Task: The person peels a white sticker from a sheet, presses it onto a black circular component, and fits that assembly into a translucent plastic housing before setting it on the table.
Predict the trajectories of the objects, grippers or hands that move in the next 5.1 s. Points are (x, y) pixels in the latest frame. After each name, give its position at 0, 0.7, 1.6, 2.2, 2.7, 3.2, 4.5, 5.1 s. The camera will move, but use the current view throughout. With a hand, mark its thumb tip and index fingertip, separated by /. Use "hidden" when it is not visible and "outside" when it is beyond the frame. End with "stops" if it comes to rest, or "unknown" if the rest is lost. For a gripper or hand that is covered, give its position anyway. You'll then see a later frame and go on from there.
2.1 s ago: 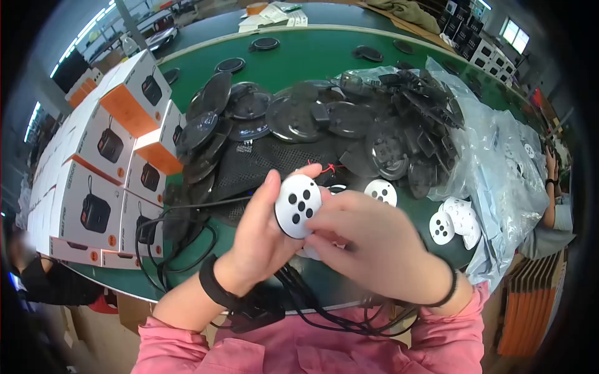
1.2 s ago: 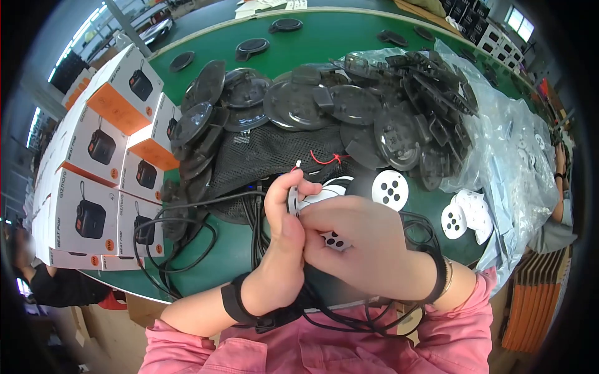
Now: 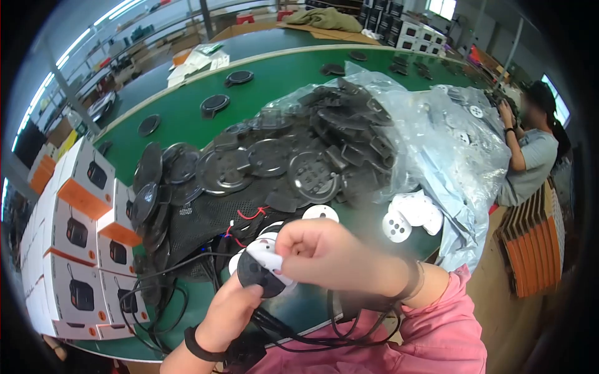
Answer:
black round adhesive pad: (259, 274) (253, 267) (315, 158) (320, 156) (338, 167) (267, 254) (255, 279) (253, 283)
white perforated sticker backing: (266, 255) (417, 199) hidden hidden hidden hidden hidden hidden
translucent round plastic housing: (269, 157) (269, 157) (269, 157) (267, 160) (256, 183) (246, 247) (247, 279) (243, 280)
left hand: (258, 284)/(269, 248) (241, 276)/(258, 248) (222, 190)/(223, 165) (256, 187)/(258, 166) (223, 191)/(223, 176) (210, 243)/(221, 232) (248, 290)/(241, 264) (246, 293)/(238, 262)
right hand: (281, 268)/(287, 266) (430, 207)/(428, 204) (335, 150)/(306, 133) (335, 146)/(317, 135) (338, 151)/(320, 143) (284, 241)/(272, 219) (293, 273)/(274, 265) (296, 286)/(277, 274)

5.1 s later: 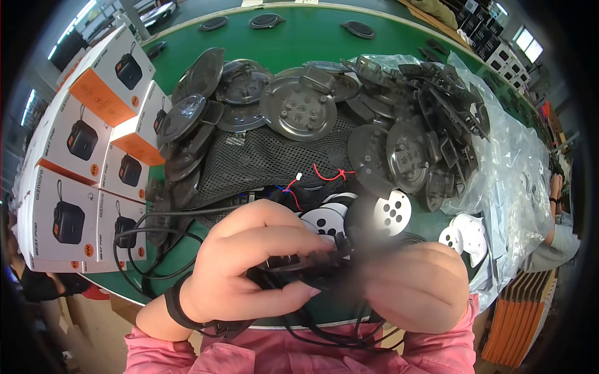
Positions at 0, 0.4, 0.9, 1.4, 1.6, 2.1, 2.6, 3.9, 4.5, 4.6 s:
black round adhesive pad: (323, 279) (316, 284) (312, 282) (313, 271) (312, 270) (310, 269) (312, 258) (317, 242) (373, 0) (345, 11)
translucent round plastic housing: (301, 265) (298, 274) (298, 274) (299, 262) (300, 260) (298, 260) (306, 249) (317, 242) (370, 3) (344, 14)
left hand: (307, 289)/(319, 249) (309, 300)/(312, 263) (309, 296)/(308, 267) (312, 279)/(314, 252) (310, 276)/(311, 249) (307, 271)/(308, 246) (306, 248)/(289, 246) (291, 225)/(306, 192) (310, 241)/(326, 236) (307, 236)/(325, 232)
right hand: (376, 297)/(368, 281) (368, 290)/(365, 278) (365, 288)/(363, 276) (365, 274)/(362, 260) (363, 271)/(360, 261) (359, 268)/(356, 260) (342, 263)/(351, 247) (353, 249)/(334, 203) outside (369, 7)/(366, 8)

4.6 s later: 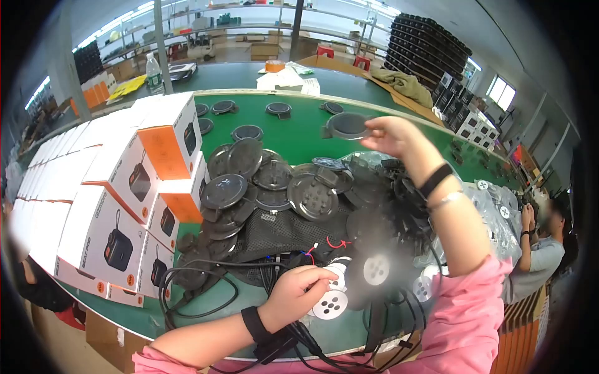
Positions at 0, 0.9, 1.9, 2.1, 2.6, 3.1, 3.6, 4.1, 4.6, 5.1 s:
black round adhesive pad: (349, 123) (385, 169) (385, 169) (385, 169) (385, 169) (385, 169) (385, 169) (385, 169) hidden hidden
translucent round plastic housing: (348, 126) (384, 169) (384, 169) (384, 169) (384, 169) (384, 169) (384, 169) (384, 169) hidden hidden
black round adhesive pad: hidden hidden (333, 304) (345, 293) (344, 270) (336, 269) (336, 268) (337, 271) (337, 289) (345, 287)
white perforated sticker backing: (329, 304) (329, 304) (332, 304) (344, 293) (343, 269) (334, 268) (334, 267) (336, 272) (353, 286) (452, 271)
left hand: (324, 281)/(335, 278) (322, 281)/(333, 280) (313, 271)/(325, 265) (322, 275)/(332, 270) (333, 294)/(337, 285) (331, 289)/(334, 284) (329, 289)/(330, 281) (331, 291)/(335, 285) (323, 292)/(330, 284) (326, 289)/(331, 287)
right hand: (366, 123)/(364, 122) (398, 222)/(396, 199) (345, 300)/(351, 291) (360, 290)/(363, 287) (353, 290)/(356, 283) (350, 290)/(349, 281) (350, 291)/(353, 282) (346, 293)/(351, 286) (366, 296)/(373, 290) (454, 276)/(453, 275)

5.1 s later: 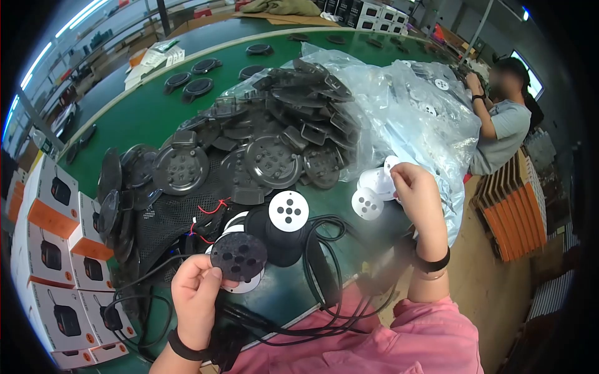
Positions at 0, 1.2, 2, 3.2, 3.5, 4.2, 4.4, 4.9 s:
black round adhesive pad: (239, 256) (234, 178) (245, 180) (230, 267) (198, 256) (211, 288) (204, 287) (203, 287)
translucent round plastic housing: (180, 168) (184, 171) (197, 188) (195, 250) (197, 252) (201, 284) stops
left hand: (216, 269)/(221, 265) (169, 191)/(161, 166) (183, 217)/(191, 183) (149, 250)/(158, 234) (164, 266)/(171, 238) (204, 298)/(187, 273) (204, 296)/(188, 275) (205, 296)/(188, 278)
right hand: (398, 176)/(398, 175) (244, 179)/(238, 157) (260, 172)/(251, 153) (244, 253)/(227, 237) (237, 258)/(219, 242) (247, 272)/(223, 267) stops

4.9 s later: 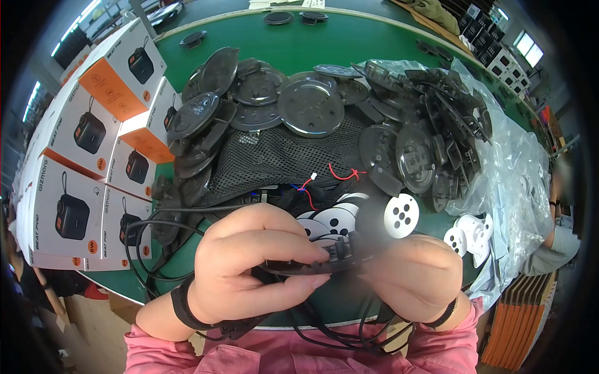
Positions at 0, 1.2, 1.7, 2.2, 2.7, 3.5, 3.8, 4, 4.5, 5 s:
black round adhesive pad: (318, 272) (323, 245) (330, 249) (436, 61) (342, 38) (406, 50) stops
translucent round plastic housing: (307, 265) (319, 243) (328, 246) (432, 64) (342, 42) (406, 51) stops
black round adhesive pad: hidden hidden hidden hidden hidden (326, 263) (323, 264) (330, 256) (356, 223) (363, 228)
white perforated sticker backing: (324, 260) (324, 260) (324, 260) (324, 260) (324, 260) (324, 259) (321, 260) (328, 253) (354, 220) (361, 225)
left hand: (312, 283)/(311, 257) (283, 218)/(311, 205) (290, 237)/(320, 202) (321, 239)/(336, 233) (313, 234)/(332, 227) (294, 223)/(314, 218) (296, 219)/(315, 213) (294, 217)/(314, 211) (320, 230)/(323, 205) (320, 243)/(331, 239)
right hand: (370, 275)/(365, 262) (358, 237)/(380, 206) (356, 227)/(339, 208) (486, 66)/(450, 50) (351, 50)/(350, 47) (352, 255)/(358, 238) (345, 261)/(339, 233) (350, 254)/(354, 234) (369, 219)/(370, 214) (393, 201)/(388, 192)

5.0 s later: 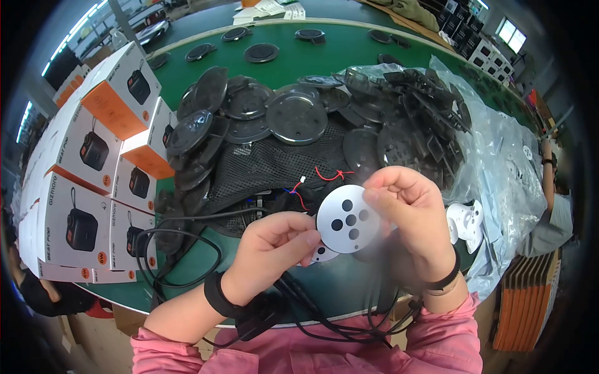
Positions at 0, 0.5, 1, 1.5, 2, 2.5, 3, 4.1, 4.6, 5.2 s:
black round adhesive pad: (348, 220) (320, 213) (308, 219) (314, 215) (317, 222) (320, 224) (326, 227) (345, 240) (341, 208) (365, 201)
white perforated sticker backing: (348, 219) (321, 212) (307, 218) (312, 214) (315, 221) (319, 223) (370, 216) hidden hidden hidden
translucent round plastic housing: (211, 91) (211, 91) (211, 91) (211, 91) (211, 91) (211, 91) (211, 91) (211, 91) (211, 91) (201, 108)
left hand: (312, 236)/(321, 232) (311, 241)/(318, 236) (316, 247)/(312, 237) (314, 242)/(315, 235) (317, 250)/(316, 242) (321, 252)/(321, 243) (303, 239)/(315, 236) (313, 246)/(328, 245) (219, 174)/(220, 163) (176, 146)/(190, 115)
right hand: (372, 193)/(368, 186) (337, 242)/(335, 225) (341, 242)/(335, 231) (341, 240)/(337, 231) (342, 243)/(337, 239) (342, 245)/(346, 237) (402, 213)/(400, 204) (448, 237)/(454, 208) (365, 209)/(352, 193) (389, 186)/(369, 180)

